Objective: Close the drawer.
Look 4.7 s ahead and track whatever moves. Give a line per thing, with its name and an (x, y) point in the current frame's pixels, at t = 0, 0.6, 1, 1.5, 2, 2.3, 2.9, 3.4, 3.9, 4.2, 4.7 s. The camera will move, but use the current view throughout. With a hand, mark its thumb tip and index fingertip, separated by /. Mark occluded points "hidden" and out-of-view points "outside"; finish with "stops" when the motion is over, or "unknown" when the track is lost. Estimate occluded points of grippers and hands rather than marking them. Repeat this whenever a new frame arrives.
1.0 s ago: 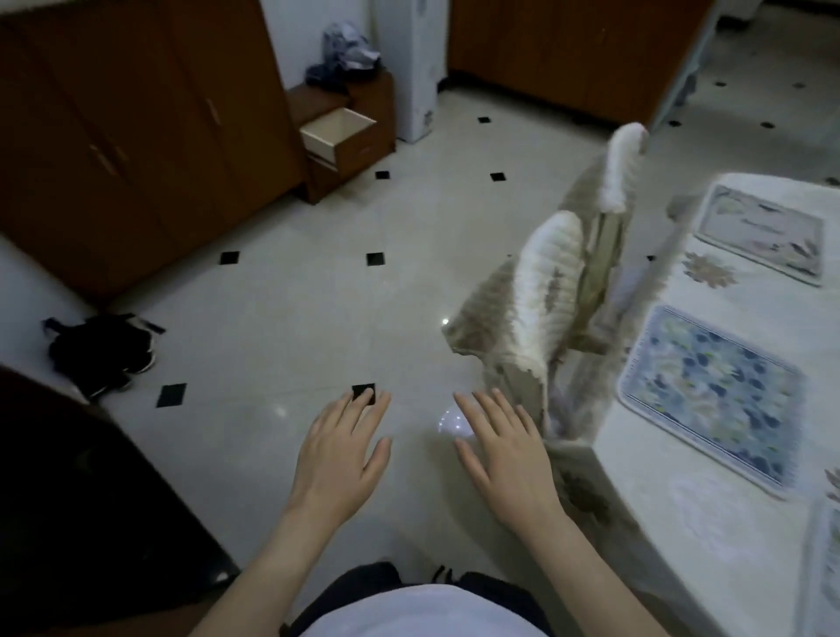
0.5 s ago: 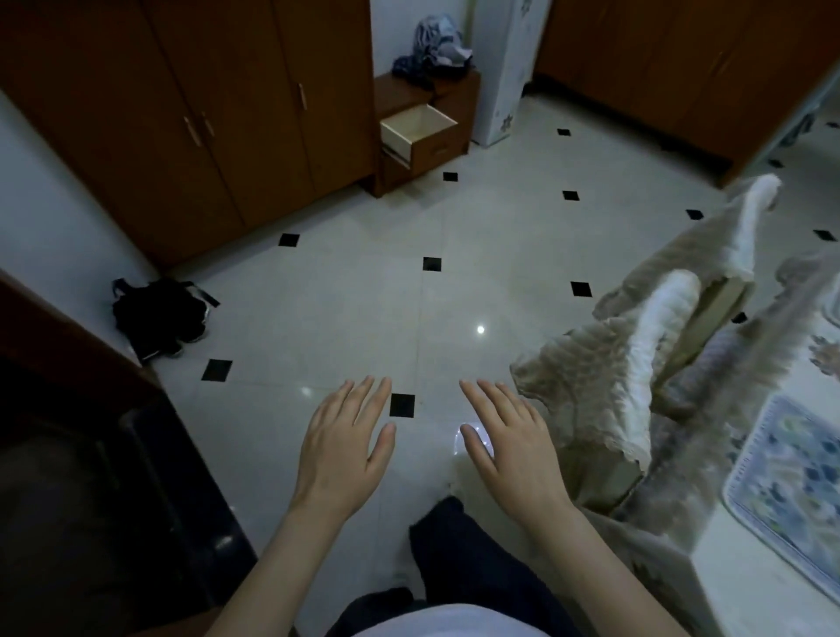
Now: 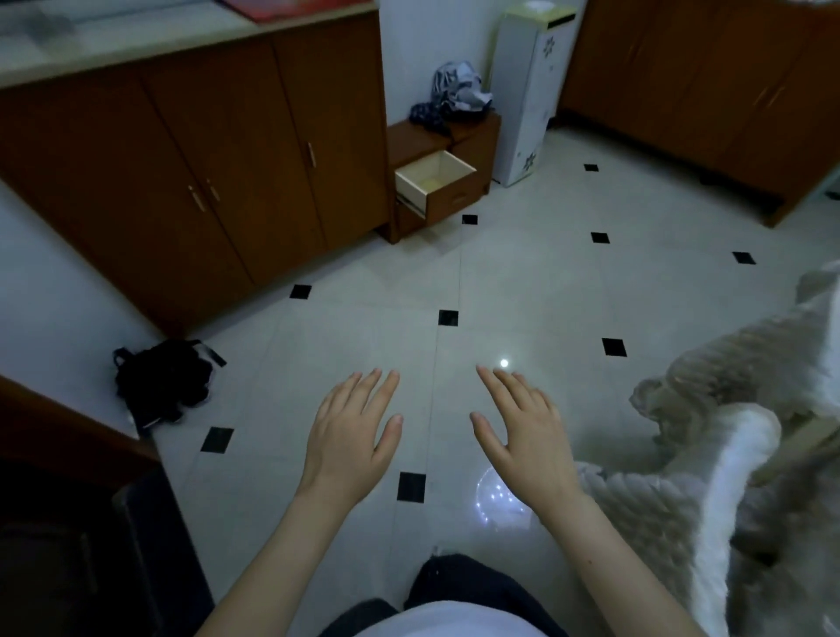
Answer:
left hand: (394, 414)/(389, 380) (443, 268)/(439, 263) (456, 160)/(455, 156) (492, 129)/(486, 130) (498, 88)/(488, 91) (474, 89)/(465, 92) (449, 84)/(441, 85) (453, 150)/(444, 147) (454, 185)/(447, 187) (454, 186)/(446, 190) (447, 180)/(441, 185)
right hand: (480, 412)/(484, 368) (503, 272)/(510, 254) (505, 160)/(515, 154) (535, 120)/(538, 118) (530, 76)/(526, 77) (503, 74)/(497, 76) (463, 72)/(458, 75) (456, 138)/(450, 137) (457, 184)/(451, 182) (457, 185)/(455, 184) (449, 179)/(451, 180)

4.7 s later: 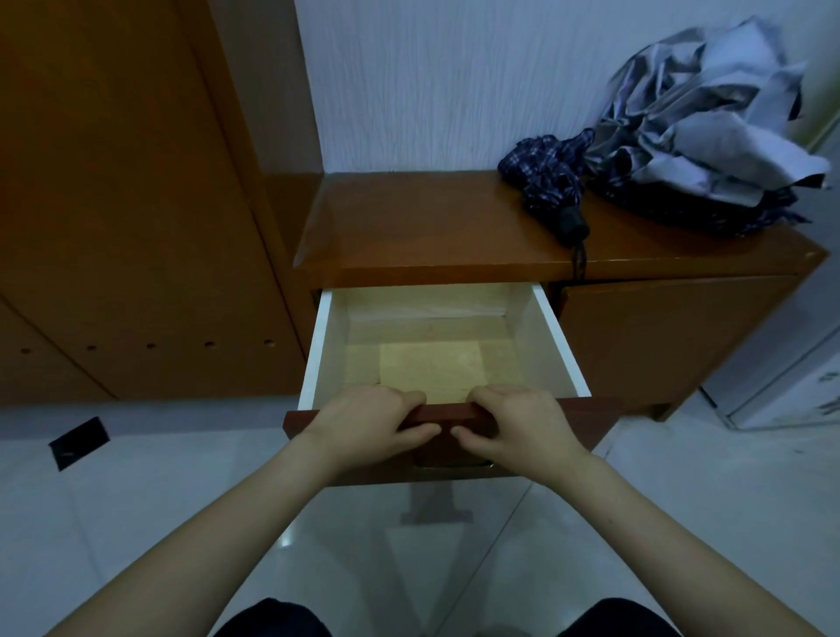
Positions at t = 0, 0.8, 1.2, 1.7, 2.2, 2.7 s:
brown wooden drawer with white interior: (444, 374) (438, 338) (440, 338) (430, 326) (435, 320) (432, 315)
left hand: (441, 424)/(413, 423) (443, 324)/(423, 254) (430, 317)/(400, 247) (412, 326)/(399, 248) (401, 315)/(392, 259) (403, 311)/(394, 253)
right hand: (451, 425)/(473, 417) (443, 356)/(465, 354) (442, 355)/(480, 258) (433, 313)/(466, 237) (460, 298)/(466, 238) (463, 298)/(468, 242)

